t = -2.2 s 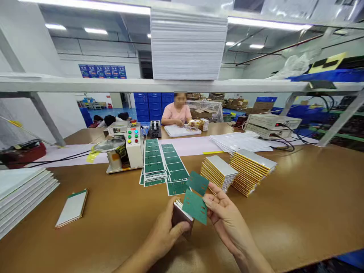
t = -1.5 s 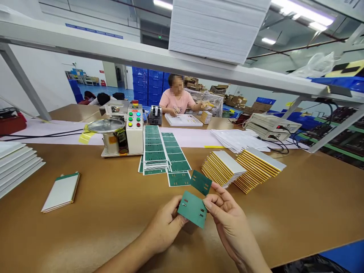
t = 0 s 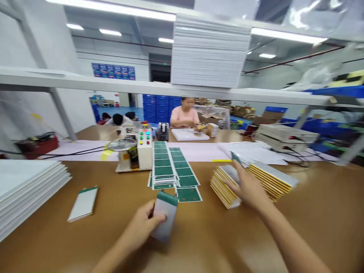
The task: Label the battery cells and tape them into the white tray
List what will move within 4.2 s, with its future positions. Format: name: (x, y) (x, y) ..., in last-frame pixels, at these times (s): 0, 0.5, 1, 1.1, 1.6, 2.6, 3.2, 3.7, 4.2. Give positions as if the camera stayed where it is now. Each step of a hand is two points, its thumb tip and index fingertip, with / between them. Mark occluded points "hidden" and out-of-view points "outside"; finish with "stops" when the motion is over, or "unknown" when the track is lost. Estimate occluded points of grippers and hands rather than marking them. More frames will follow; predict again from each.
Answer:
silver battery cell pack: (164, 218) (86, 201) (82, 201) stops
silver battery cell pack: (230, 174) (205, 196) (177, 220) (178, 221) (180, 225) (178, 223) (173, 228) hidden hidden
green slotted label: (167, 198) (88, 186) stops
green slotted label: (236, 159) (221, 173) (198, 196) (191, 202) (183, 202) (180, 198) (170, 204) stops
left hand: (165, 214)/(166, 208) (88, 192)/(83, 195) (177, 219)/(176, 214) (175, 222)/(176, 216) (177, 226)/(178, 221) (178, 225)/(179, 219) (180, 221)/(181, 219) (180, 223)/(181, 216) (179, 215)/(181, 220)

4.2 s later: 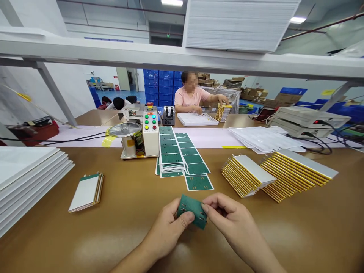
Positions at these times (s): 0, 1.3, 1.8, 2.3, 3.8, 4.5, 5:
silver battery cell pack: hidden (190, 213) (86, 179) (83, 191) stops
silver battery cell pack: (254, 169) (254, 169) hidden hidden (191, 210) (213, 243) (216, 254)
green slotted label: (192, 211) (192, 200) (91, 160) (85, 176) (89, 176) stops
sheet of green labels: (191, 154) (191, 154) (191, 154) (191, 154) (205, 243) (208, 236) (205, 232)
left hand: (195, 211)/(195, 214) (191, 217)/(191, 214) (90, 174)/(94, 177) (90, 183)/(85, 178) (192, 203)/(188, 197) (217, 236)/(212, 225) (218, 251)/(215, 232)
right hand: (204, 204)/(204, 209) (195, 210)/(193, 211) unknown

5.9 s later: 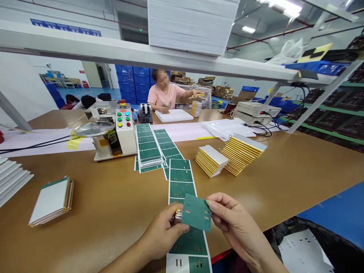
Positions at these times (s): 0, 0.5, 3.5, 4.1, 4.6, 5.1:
silver battery cell pack: (179, 217) (173, 219) (41, 199) stops
green slotted label: (197, 212) (190, 215) (46, 181) stops
green slotted label: (199, 265) (199, 265) (199, 265) (185, 265) (202, 185) (214, 135)
sheet of green labels: (185, 205) (185, 205) (176, 204) (181, 209) (181, 208) (180, 194)
left hand: (190, 225)/(191, 218) (194, 225)/(193, 215) (136, 196)/(143, 191) (188, 235)/(197, 230) (183, 214)/(188, 211) (186, 188)/(185, 178)
right hand: (208, 200)/(207, 205) (198, 202)/(199, 205) (185, 210)/(181, 201) (188, 262)/(178, 253) unknown

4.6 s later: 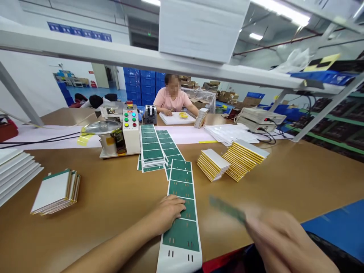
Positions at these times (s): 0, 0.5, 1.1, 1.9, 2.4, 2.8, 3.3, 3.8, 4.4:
silver battery cell pack: (216, 159) (210, 156) (172, 218) (179, 218) (177, 220) (177, 221) (178, 222) (179, 214) (183, 211)
green slotted label: (203, 190) (216, 139) (181, 194) (202, 185) (180, 208) (180, 206) (178, 208) (180, 206) (183, 201)
sheet of green labels: (181, 209) (181, 194) stops
left hand: (182, 215)/(188, 212) (187, 189)/(186, 180) (177, 229)/(184, 218) (178, 227)/(183, 218) (180, 220)/(180, 210) (180, 218)/(180, 210) (180, 227)/(183, 203) (181, 217)/(179, 187) (184, 205)/(183, 201)

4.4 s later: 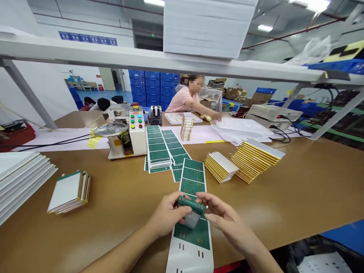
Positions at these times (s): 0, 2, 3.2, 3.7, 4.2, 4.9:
silver battery cell pack: (191, 215) (64, 189) (61, 190) stops
silver battery cell pack: (223, 162) (223, 162) (223, 162) (223, 162) (226, 161) (187, 192)
green slotted label: (191, 205) (64, 176) (68, 174) stops
green slotted label: hidden hidden (185, 234) (187, 203) (226, 133) (189, 165)
sheet of green labels: (192, 197) (171, 200) (192, 204) (189, 212) (185, 201) (189, 208)
left hand: (193, 209)/(191, 204) (80, 185)/(85, 173) (187, 200)/(184, 206) (189, 198)/(195, 211) (173, 198)/(173, 204) (189, 186)/(190, 186)
right hand: (204, 211)/(197, 196) (141, 248)/(132, 231) (197, 230)/(189, 233) (199, 227)/(190, 212) (225, 169)/(229, 148) (201, 197)/(212, 174)

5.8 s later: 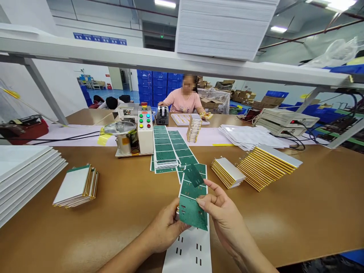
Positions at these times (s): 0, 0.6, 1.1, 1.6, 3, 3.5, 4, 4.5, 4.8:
green slotted label: (194, 175) (210, 162) (215, 155) (210, 160) (233, 171) (233, 178) (204, 206) (209, 217) (212, 215)
green slotted label: (193, 212) (201, 197) (197, 187) (192, 192) (217, 192) (218, 199) (206, 234) (200, 235) (195, 240)
sheet of green labels: (191, 230) (191, 230) (191, 230) (191, 230) (191, 230) (191, 230) (197, 217) (200, 215) (199, 219)
left hand: (194, 220)/(194, 212) (186, 204)/(184, 198) (203, 211)/(199, 197) (209, 210)/(203, 206) (154, 193)/(153, 190) (185, 255)/(186, 258) (182, 259)/(184, 262) (187, 263)/(185, 265) (170, 256)/(172, 257)
right hand: (201, 196)/(204, 181) (215, 185)/(221, 171) (217, 179)/(223, 167) (212, 187)/(216, 172) (236, 192)/(243, 180) (235, 201)/(241, 189) (223, 229)/(215, 213) (228, 247)/(218, 225) (224, 251)/(218, 224)

